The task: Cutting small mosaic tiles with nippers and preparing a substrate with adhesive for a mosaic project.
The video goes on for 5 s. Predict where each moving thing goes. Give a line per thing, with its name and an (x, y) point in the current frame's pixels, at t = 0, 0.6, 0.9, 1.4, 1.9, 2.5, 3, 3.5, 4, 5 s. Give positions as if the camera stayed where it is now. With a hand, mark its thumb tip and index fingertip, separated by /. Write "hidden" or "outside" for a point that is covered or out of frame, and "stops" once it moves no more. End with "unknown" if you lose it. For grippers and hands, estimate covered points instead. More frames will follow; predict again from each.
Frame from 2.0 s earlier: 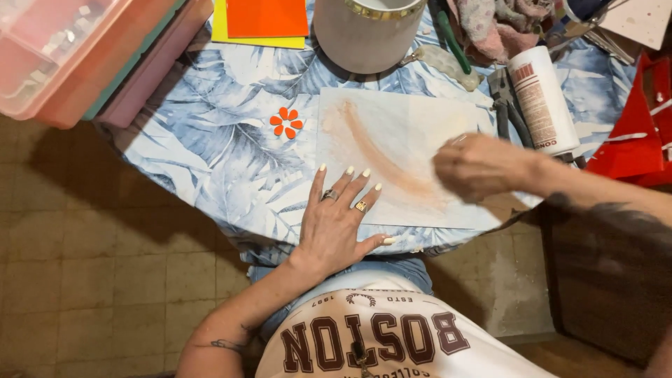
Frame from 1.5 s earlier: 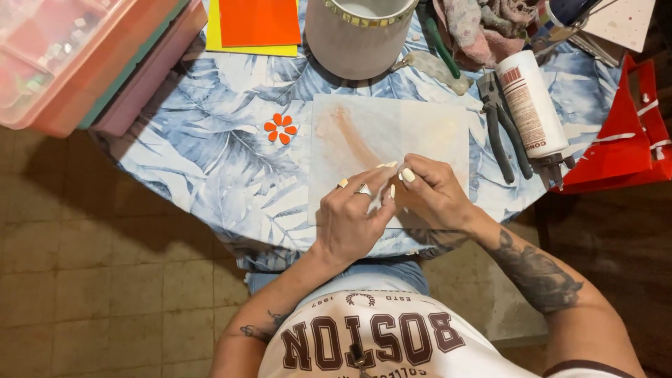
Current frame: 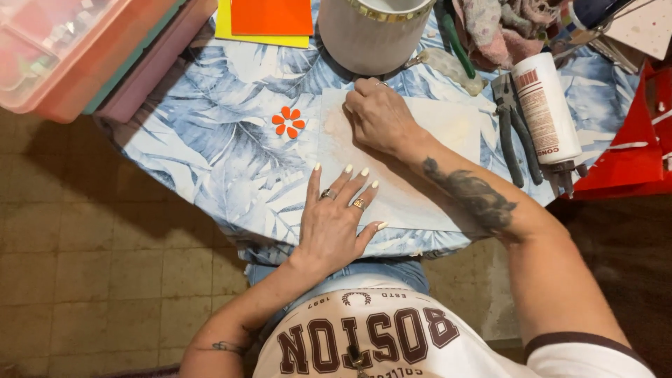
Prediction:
small white round mosaic tile: hidden hidden hidden (424, 182) (421, 188) (416, 187) (413, 184) (411, 181) (408, 178) hidden
left hand: (380, 223)/(373, 189) (383, 230)/(373, 189) (380, 230)/(372, 189) (408, 200)/(411, 169) (409, 196)/(420, 175) (410, 195)/(415, 182) (388, 221)/(385, 189) (387, 226)/(383, 190) (398, 198)/(406, 163) (380, 216)/(379, 188)
right hand: (350, 114)/(357, 120) (358, 132)/(368, 131) (396, 182)/(400, 181) (432, 181)/(429, 194) (425, 181)/(424, 202) (423, 182)/(424, 204) (415, 178)/(420, 181) (419, 176)/(419, 170) (412, 177)/(403, 191) (418, 176)/(424, 177)

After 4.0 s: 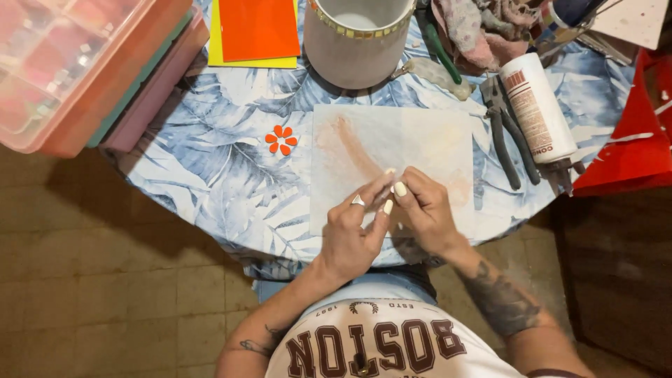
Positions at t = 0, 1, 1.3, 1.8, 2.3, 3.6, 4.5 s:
small white round mosaic tile: (393, 189) hidden hidden (387, 185) (389, 191) hidden (406, 188)
left hand: (383, 209)/(389, 175) (371, 228)/(369, 200) (371, 234)/(367, 203) (382, 207)/(379, 178) (385, 202)/(383, 188) (382, 236)/(376, 205) (388, 217)/(385, 186)
right hand: (396, 188)/(390, 202) (409, 185)/(415, 186) (354, 136)/(361, 133) (393, 181)/(397, 197) (390, 189)/(395, 216) (394, 174)/(401, 179) (414, 183)/(420, 196)

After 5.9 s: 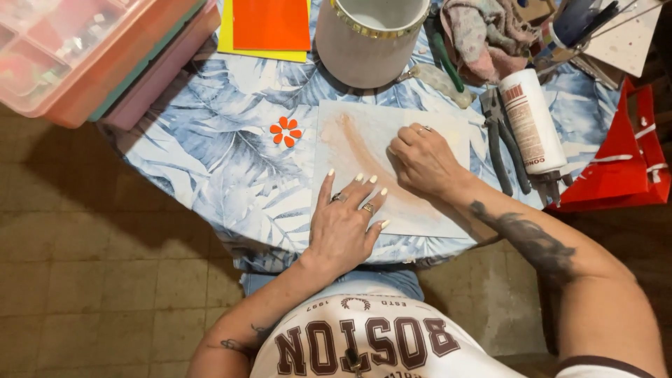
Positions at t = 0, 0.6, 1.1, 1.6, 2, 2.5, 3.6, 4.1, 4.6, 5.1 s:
small white round mosaic tile: hidden hidden (393, 177) (390, 184) (390, 188) (389, 191) hidden hidden hidden hidden
left hand: (383, 222)/(384, 196) (392, 204)/(392, 169) (383, 191)/(394, 168) (388, 193)/(392, 175) (386, 196)/(394, 175) (383, 201)/(393, 176) (376, 237)/(370, 197) stops
right hand: (392, 149)/(398, 152) (418, 174)/(420, 180) (400, 172)/(387, 195) (401, 183)/(388, 204) (401, 185)/(388, 200) (398, 187)/(389, 202) (400, 182)/(406, 176) (373, 140)/(383, 138) (430, 158)/(438, 174) (423, 171)/(433, 181)

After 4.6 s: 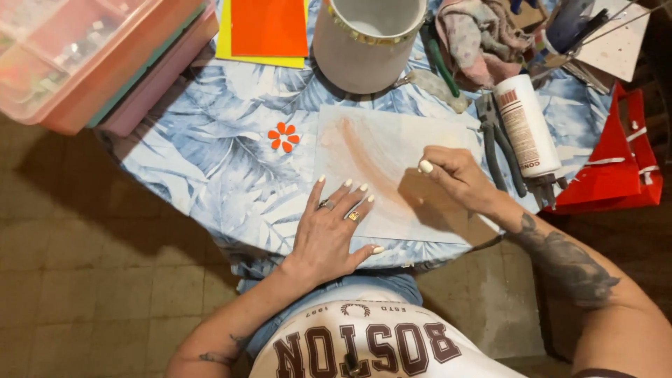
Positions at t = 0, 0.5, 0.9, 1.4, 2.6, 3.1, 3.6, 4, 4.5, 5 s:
small white round mosaic tile: hidden hidden hidden hidden (394, 189) hidden hidden hidden (378, 208) (374, 212)
left hand: (377, 249)/(369, 204) (377, 247)/(370, 204) (377, 248)/(370, 204) (376, 249)/(370, 204) (380, 202)/(391, 183) (372, 214)/(376, 196) (340, 239)/(342, 217) (355, 236)/(352, 206) (367, 219)/(377, 200) (367, 221)/(371, 205)
right hand: (426, 165)/(434, 180) (419, 177)/(430, 187) (367, 142)/(376, 143) (407, 186)/(416, 182) (400, 184)/(398, 210) (391, 200)/(393, 217) (351, 197)/(357, 197) (413, 227)/(415, 223) (383, 204)/(381, 224) (380, 206)/(377, 228)

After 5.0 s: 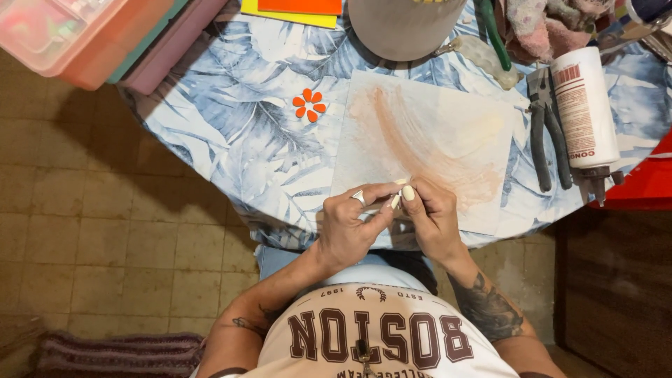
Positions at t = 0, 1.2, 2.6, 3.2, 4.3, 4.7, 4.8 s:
left hand: (392, 201)/(398, 184) (376, 222)/(380, 189) (397, 197)/(405, 181) (386, 225)/(387, 198) (383, 219)/(386, 185) (392, 196)/(394, 178) (393, 197)/(395, 178)
right hand: (408, 186)/(401, 209) (428, 204)/(431, 200) (407, 186)/(401, 212) (429, 203)/(435, 203) (418, 185)/(419, 191) (406, 179)/(405, 204) (406, 180)/(406, 205)

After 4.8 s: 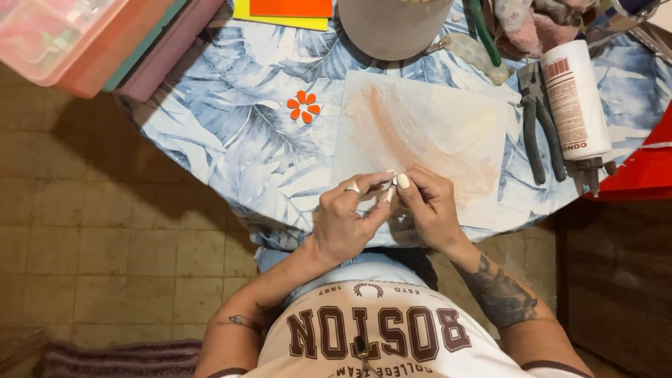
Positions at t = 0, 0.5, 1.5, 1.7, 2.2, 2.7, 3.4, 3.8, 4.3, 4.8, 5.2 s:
left hand: (387, 195)/(389, 176) (387, 198)/(388, 184) (367, 229)/(374, 200) (369, 231)/(374, 201) (379, 205)/(383, 176) (388, 198)/(393, 176) (385, 200)/(391, 179) (377, 209)/(376, 193) (371, 225)/(370, 200) (373, 226)/(371, 200) (391, 204)/(400, 173)
right hand: (400, 178)/(401, 203) (396, 184)/(397, 214) (359, 133)/(366, 139) (360, 147)/(371, 147) (404, 183)/(411, 196) (401, 180)/(406, 203) (393, 185)/(404, 213) (390, 179)/(399, 186) (385, 190)/(391, 192) (415, 213)/(417, 207) (404, 184)/(401, 203)

